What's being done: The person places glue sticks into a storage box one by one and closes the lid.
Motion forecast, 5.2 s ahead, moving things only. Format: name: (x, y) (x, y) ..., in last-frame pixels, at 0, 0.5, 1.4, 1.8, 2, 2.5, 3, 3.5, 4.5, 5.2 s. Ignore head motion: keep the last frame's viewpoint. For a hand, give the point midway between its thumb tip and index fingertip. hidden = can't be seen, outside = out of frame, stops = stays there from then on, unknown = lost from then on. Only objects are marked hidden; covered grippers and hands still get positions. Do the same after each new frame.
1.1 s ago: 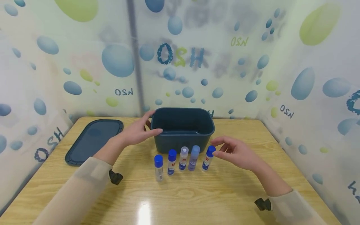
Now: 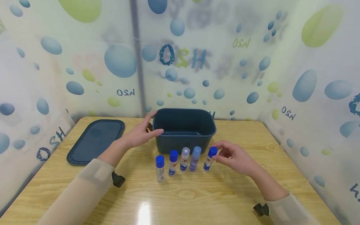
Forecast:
white glue stick with blue cap: (210, 159) (217, 152) (219, 129) (213, 119) (209, 115) (200, 106) (189, 110) (180, 117) (173, 121) (170, 124)
right hand: (210, 154) (217, 147) (219, 121) (212, 110) (208, 105) (199, 93) (187, 99) (177, 108) (170, 114) (167, 117)

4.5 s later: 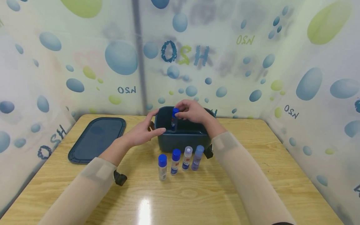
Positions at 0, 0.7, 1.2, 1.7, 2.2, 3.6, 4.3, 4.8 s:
right hand: (172, 112) (169, 116) (167, 115) (168, 114) (172, 106) (201, 143) (197, 150) (196, 152)

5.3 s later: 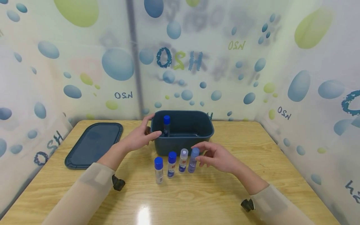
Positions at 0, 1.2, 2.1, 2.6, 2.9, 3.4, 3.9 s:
purple glue stick with light blue cap: (193, 160) (204, 155) (208, 133) (207, 118) (205, 113) (192, 115) (182, 119)
right hand: (191, 154) (203, 148) (209, 123) (209, 108) (205, 103) (191, 105) (180, 109)

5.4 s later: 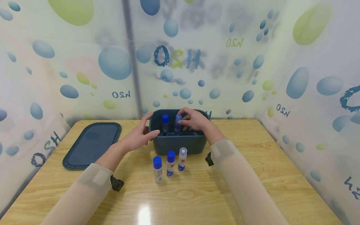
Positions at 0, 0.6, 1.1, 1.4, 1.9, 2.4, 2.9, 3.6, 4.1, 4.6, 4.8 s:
right hand: (175, 119) (174, 119) (174, 117) (174, 114) (177, 106) (178, 114) (182, 135) (180, 153) (179, 156) stops

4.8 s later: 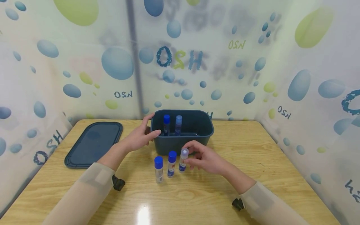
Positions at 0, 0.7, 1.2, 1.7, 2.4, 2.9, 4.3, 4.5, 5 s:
white glue stick with clear cap: (183, 160) (191, 150) (199, 134) (201, 117) (191, 117) (191, 121) (191, 126) stops
right hand: (181, 156) (190, 145) (198, 127) (201, 110) (190, 110) (189, 115) (189, 122) stops

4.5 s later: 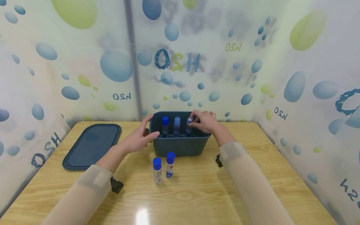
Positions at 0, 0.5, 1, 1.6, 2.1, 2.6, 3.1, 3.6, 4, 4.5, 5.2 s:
white glue stick with blue cap: (170, 166) (170, 166) (170, 166) (170, 166) (170, 166) (170, 166) (170, 165) (170, 165) (171, 165) (178, 154) (185, 126)
right hand: (187, 122) (187, 121) (188, 116) (190, 112) (182, 126) (170, 150) (167, 159) (166, 159) (167, 159) (175, 147) (184, 117)

